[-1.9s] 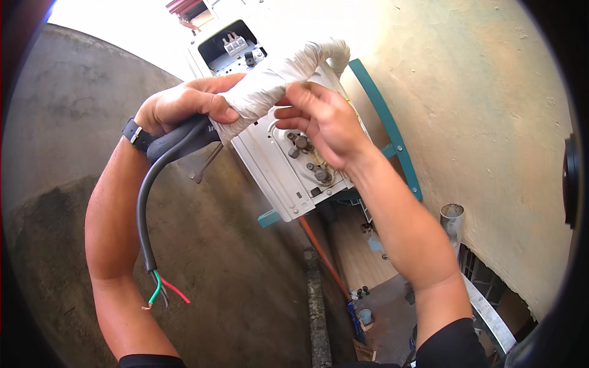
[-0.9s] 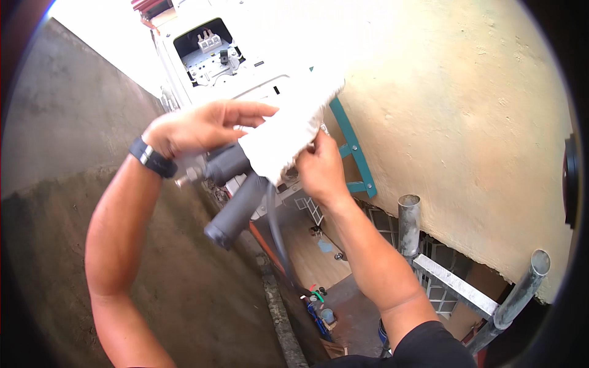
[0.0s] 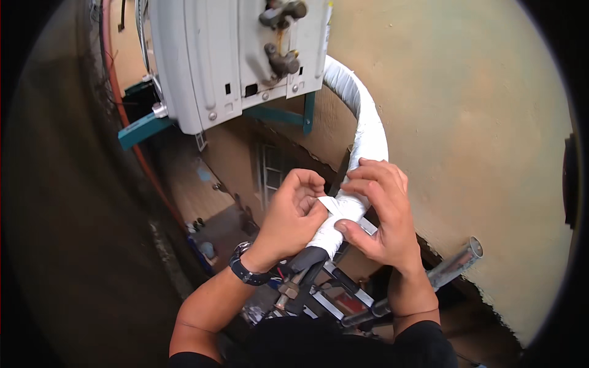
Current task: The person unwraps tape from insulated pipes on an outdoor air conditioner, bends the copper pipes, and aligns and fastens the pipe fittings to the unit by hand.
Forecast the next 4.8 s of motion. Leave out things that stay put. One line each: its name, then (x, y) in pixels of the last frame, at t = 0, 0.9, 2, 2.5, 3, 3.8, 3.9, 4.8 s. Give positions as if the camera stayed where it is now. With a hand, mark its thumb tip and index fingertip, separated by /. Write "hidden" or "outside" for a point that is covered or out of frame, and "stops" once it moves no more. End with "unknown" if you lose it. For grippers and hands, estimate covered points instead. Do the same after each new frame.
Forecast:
insulated copper pipe bundle: (354, 198) (344, 197) (359, 200) (353, 198) (353, 197) (358, 186) (359, 187) (360, 178)
white wrapping tape strip: (331, 221) (329, 238) (347, 235) (339, 233) (337, 234) (345, 233) stops
left hand: (326, 205)/(322, 183) (319, 258)/(327, 234) (335, 225)/(341, 224) (319, 213)/(329, 217) (320, 210)/(331, 207) (333, 222)/(348, 206) (335, 219)/(345, 207) (337, 213)/(334, 202)
right hand: (339, 224)/(350, 191) (349, 230)/(347, 210) (378, 200)/(375, 198) (371, 204)/(370, 205) (369, 208)/(366, 207) (374, 195)/(373, 194) (376, 192)/(375, 192) (357, 200)/(357, 193)

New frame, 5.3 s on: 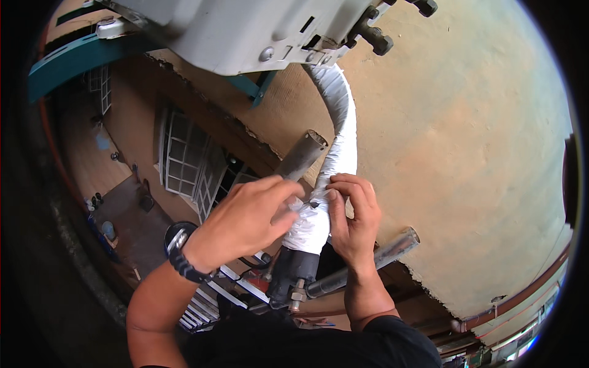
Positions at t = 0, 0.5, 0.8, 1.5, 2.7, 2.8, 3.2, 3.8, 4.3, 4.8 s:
insulated copper pipe bundle: (331, 175) (329, 180) (328, 172) (331, 170) (335, 174) (338, 174) (339, 170) (329, 175) (317, 189) (320, 176)
white wrapping tape strip: (308, 227) (319, 229) (313, 229) (313, 223) (310, 229) (312, 232) (316, 228) (292, 235) (270, 230) (313, 219)
left hand: (293, 212)/(299, 196) (302, 204)/(299, 206) (295, 202)/(291, 206) (294, 204)/(288, 203) (310, 198)/(303, 192) (313, 200)/(307, 194) (315, 196)/(311, 192) (280, 204)/(285, 185) (282, 247)/(276, 178) (292, 237)/(271, 178)
right hand: (333, 192)/(334, 189) (331, 201)/(340, 185) (323, 208)/(326, 191) (300, 185)/(305, 178) (331, 235)/(322, 231) (333, 233)/(322, 230) (328, 228)/(323, 224) (302, 230)/(295, 221) (290, 227)/(280, 218) (342, 222)/(330, 220)

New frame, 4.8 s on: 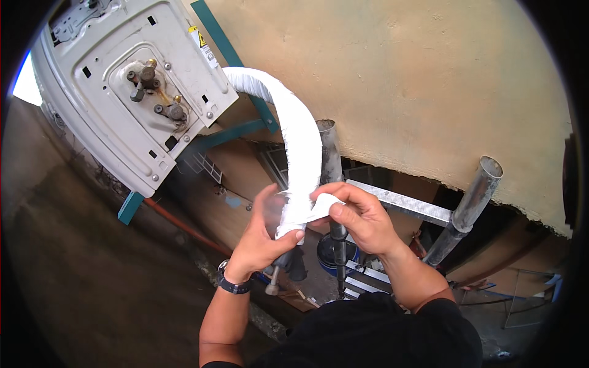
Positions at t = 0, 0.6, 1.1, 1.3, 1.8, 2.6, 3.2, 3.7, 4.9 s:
insulated copper pipe bundle: (304, 170) (309, 170) (305, 160) (312, 159) (312, 141) (304, 164) (305, 184) (301, 148) (291, 186)
white wrapping tape strip: (315, 210) (274, 183) (299, 217) (304, 212) (310, 208) (301, 214) (317, 243) (300, 212) (312, 248)
left hand: (301, 231)/(279, 189) (285, 192)/(278, 192) (289, 205)/(284, 192) (302, 200)/(288, 188) (298, 204)/(290, 188) (309, 195)/(317, 197) (271, 227)/(271, 214) (278, 220)/(277, 205) (282, 257)/(270, 219)
right hand: (333, 205)/(322, 207) (314, 212)/(314, 192) (309, 205)/(308, 190) (311, 203)/(312, 189) (312, 179)/(313, 174) (306, 194)/(303, 187) (326, 236)/(328, 232) (303, 182)/(294, 189) (307, 236)/(297, 235)

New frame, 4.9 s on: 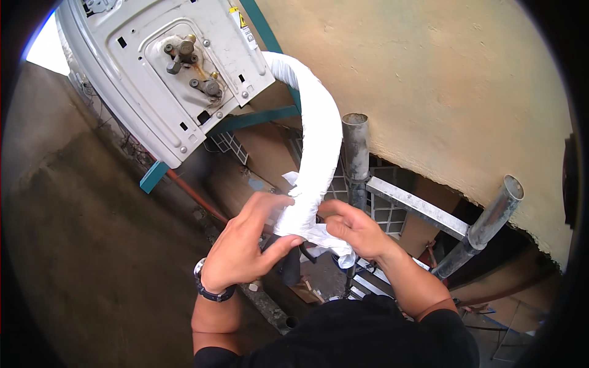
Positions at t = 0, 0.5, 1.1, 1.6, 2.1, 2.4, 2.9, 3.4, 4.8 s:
insulated copper pipe bundle: (316, 175) (322, 175) (328, 173) (332, 171) (321, 186) (309, 186) (287, 169) (302, 190) (308, 180)
white wrapping tape strip: (327, 239) (318, 234) (326, 240) (342, 274) (302, 264) (281, 301) (215, 265) (269, 308) (283, 218)
left hand: (297, 243)/(290, 204) (298, 237)/(306, 214) (309, 229)/(312, 213) (329, 213)/(321, 203) (303, 218)/(316, 208) (305, 251)/(312, 244) (249, 223)/(247, 197) (321, 254)/(327, 255) (266, 227)/(265, 211)
right hand: (324, 226)/(315, 224) (327, 237)/(334, 237) (333, 233)/(334, 230) (351, 263)/(352, 270) (321, 234)/(321, 210) (349, 241)/(344, 242) (212, 235)/(168, 142) (313, 245)/(304, 241) (335, 253)/(271, 216)

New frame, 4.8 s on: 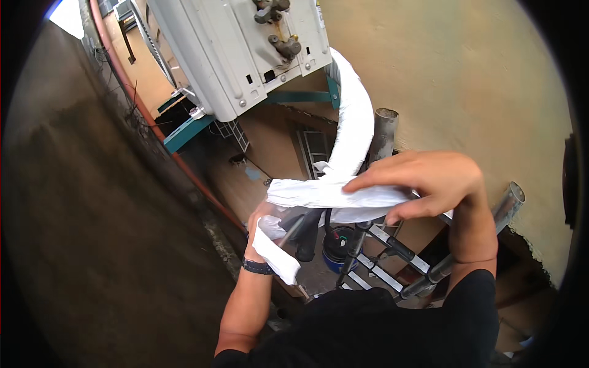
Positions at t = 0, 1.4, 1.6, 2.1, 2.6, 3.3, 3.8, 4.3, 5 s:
insulated copper pipe bundle: (345, 161) (327, 167) (330, 168) (337, 147) (361, 108) (362, 75) (365, 121) (357, 146) (369, 142)
white wrapping tape strip: (318, 195) (299, 252) (306, 258) (343, 252) hidden hidden hidden hidden hidden
white wrapping tape strip: hidden (311, 177) (311, 177) (311, 177) (345, 125) (357, 53) (363, 136) (358, 163) (366, 163)
black electrical cable: hidden (322, 234) (322, 234) (327, 215) (317, 149) outside (344, 26) (312, 174) (312, 174)
left hand: (293, 205)/(293, 188) (286, 275)/(275, 270) (306, 251)/(298, 241) (318, 173)/(322, 168) (308, 160)/(291, 154) outside (314, 60)/(319, 35) (339, 164)/(341, 148) (351, 166)/(340, 156)
right hand: (385, 225)/(340, 180) (338, 214)/(336, 192) (318, 216)/(308, 199) (324, 175)/(324, 155) (354, 107)/(361, 85) (374, 55)/(361, 35) (373, 117)/(367, 90) (368, 152)/(394, 123) (372, 146)/(380, 140)

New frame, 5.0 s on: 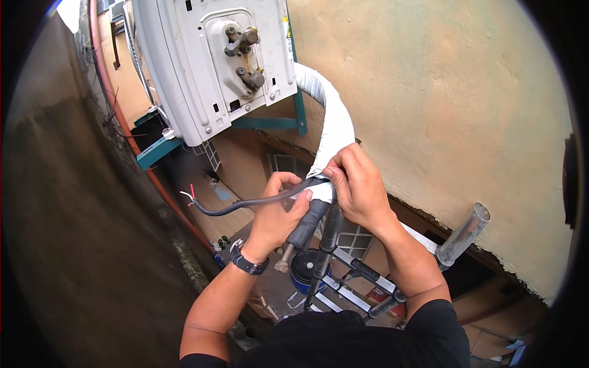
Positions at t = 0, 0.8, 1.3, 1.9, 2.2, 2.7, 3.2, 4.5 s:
insulated copper pipe bundle: (327, 170) (331, 174) (332, 166) (351, 171) (331, 169) (323, 166) (336, 162) (295, 31)
white wrapping tape strip: (318, 190) (277, 161) (309, 179) (322, 171) (352, 198) (271, 134) (346, 187) (325, 148)
left hand: (308, 192)/(299, 183) (305, 190)/(310, 180) (312, 197)/(298, 157) (331, 195)/(335, 188) (308, 193)/(290, 158) (303, 192)/(272, 151) (314, 184)/(317, 166) (145, 54)/(246, 102)
right hand: (328, 174)/(336, 169) (273, 167)/(274, 156) (317, 175)/(311, 154) (318, 168)/(315, 159) (342, 182)/(339, 173) (326, 117)/(323, 128) (283, 142)/(279, 147) outside

